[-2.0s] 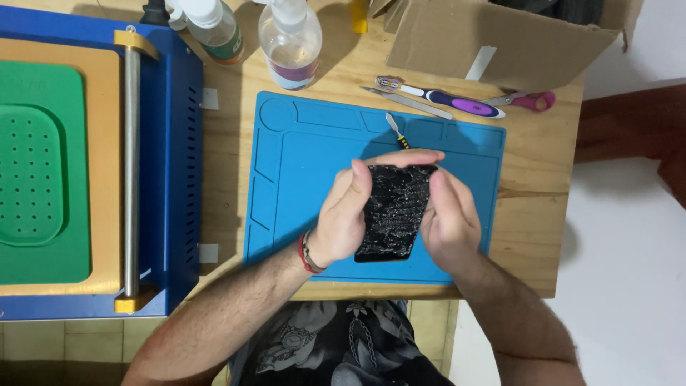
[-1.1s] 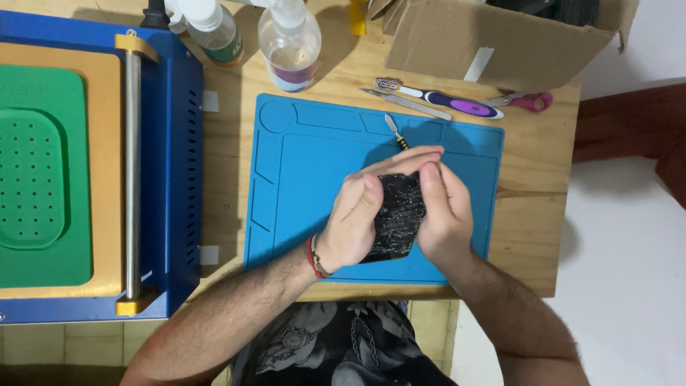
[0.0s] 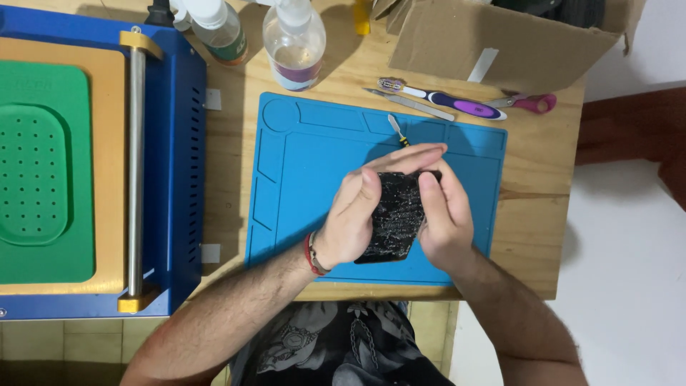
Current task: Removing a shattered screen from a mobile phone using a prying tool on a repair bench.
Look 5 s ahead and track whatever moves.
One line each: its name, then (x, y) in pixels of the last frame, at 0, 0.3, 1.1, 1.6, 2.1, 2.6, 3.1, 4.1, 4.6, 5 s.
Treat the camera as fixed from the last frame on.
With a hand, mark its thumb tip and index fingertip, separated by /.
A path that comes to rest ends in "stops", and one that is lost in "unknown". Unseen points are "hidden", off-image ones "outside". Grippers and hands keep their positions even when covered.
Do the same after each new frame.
shattered black phone screen: (396, 216) (394, 216) (399, 215) (399, 216) (401, 216) (398, 217) (394, 217) (404, 201) (408, 199) (410, 200)
left hand: (365, 162)/(441, 153) (365, 157)/(440, 153) (371, 166)/(444, 154) (371, 163)/(444, 153) (375, 170)/(440, 151) (371, 162)/(440, 149) (366, 159)/(439, 149) (398, 175)/(411, 158) (395, 172)/(419, 142) (398, 179)/(420, 148)
right hand: (425, 182)/(405, 166) (417, 183)/(403, 164) (433, 182)/(408, 166) (425, 180)/(408, 159) (428, 174)/(409, 171) (413, 177)/(399, 171) (412, 179)/(401, 172) (419, 174)/(427, 172) (433, 172)/(415, 168) (431, 171)/(421, 175)

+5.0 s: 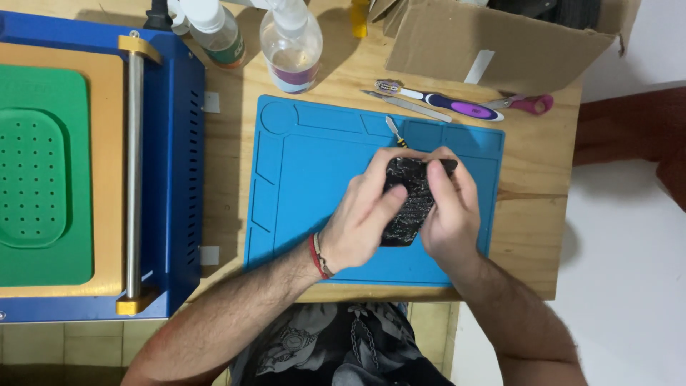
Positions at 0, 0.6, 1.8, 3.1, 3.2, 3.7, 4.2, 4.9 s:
left hand: (396, 179)/(418, 148) (400, 215)/(415, 142) (405, 224)/(420, 137) (407, 227)/(423, 137) stops
right hand: (429, 171)/(419, 175) (420, 168)/(419, 175) (420, 170)/(430, 184) (418, 173)/(432, 178) stops

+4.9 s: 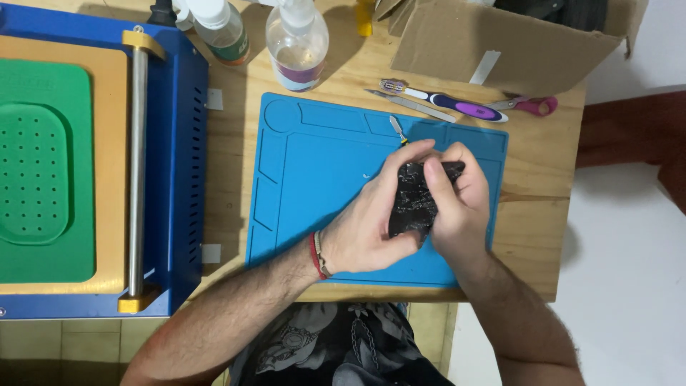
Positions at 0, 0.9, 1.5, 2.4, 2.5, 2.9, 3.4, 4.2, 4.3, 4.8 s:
right hand: (432, 169)/(439, 182) (425, 167)/(436, 178) (432, 170)/(443, 178) (430, 167)/(442, 181) (423, 169)/(437, 177) (426, 167)/(440, 176) (419, 177)/(442, 177) (424, 179)/(444, 178) (431, 175)/(445, 180) (426, 169)/(444, 182)

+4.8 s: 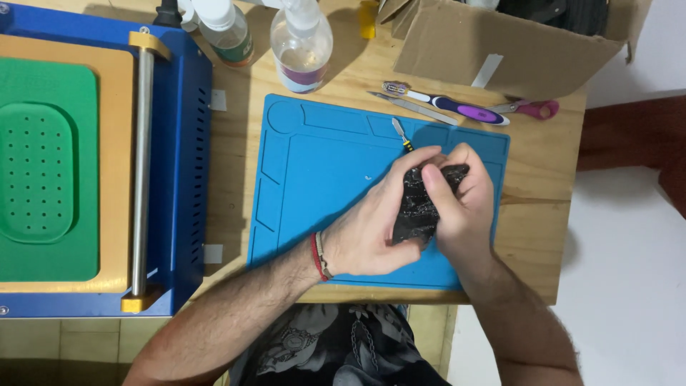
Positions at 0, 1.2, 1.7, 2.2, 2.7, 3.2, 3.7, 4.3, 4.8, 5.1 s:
left hand: (414, 238)/(433, 151) (414, 240)/(433, 152) (414, 238)/(432, 152) (413, 239)/(433, 153) (412, 242)/(435, 155) (417, 216)/(425, 138) (401, 156)/(396, 148) (384, 147)/(394, 141) (389, 154)/(395, 145) (390, 156)/(399, 148)
right hand: (428, 170)/(446, 183) (429, 170)/(445, 182) (421, 175)/(442, 180) (419, 182)/(444, 179) (431, 176)/(447, 181) (420, 180)/(436, 167) (413, 180)/(422, 165) (417, 176)/(424, 165) (416, 174)/(425, 165) (421, 176)/(429, 168)

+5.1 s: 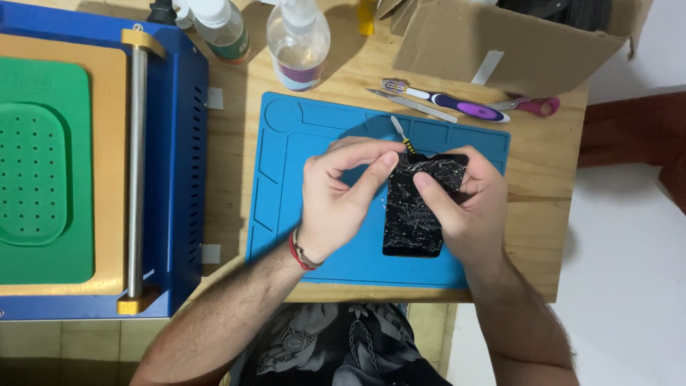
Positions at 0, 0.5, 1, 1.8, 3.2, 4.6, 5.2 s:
shattered black phone screen: (419, 205) (439, 190) (443, 192) (454, 164) (414, 213) (432, 222) (431, 218)
left hand: (391, 156)/(400, 148) (408, 180)/(414, 181) (410, 187)/(415, 189) (408, 203)/(418, 198) (402, 168)/(403, 164) (407, 173)/(411, 163) (406, 169)/(411, 159)
right hand: (422, 176)/(430, 167) (427, 188)/(440, 181) (430, 196)/(442, 189) (436, 204)/(452, 213) (418, 188)/(432, 183) (422, 187)/(431, 186) (421, 182)/(431, 182)

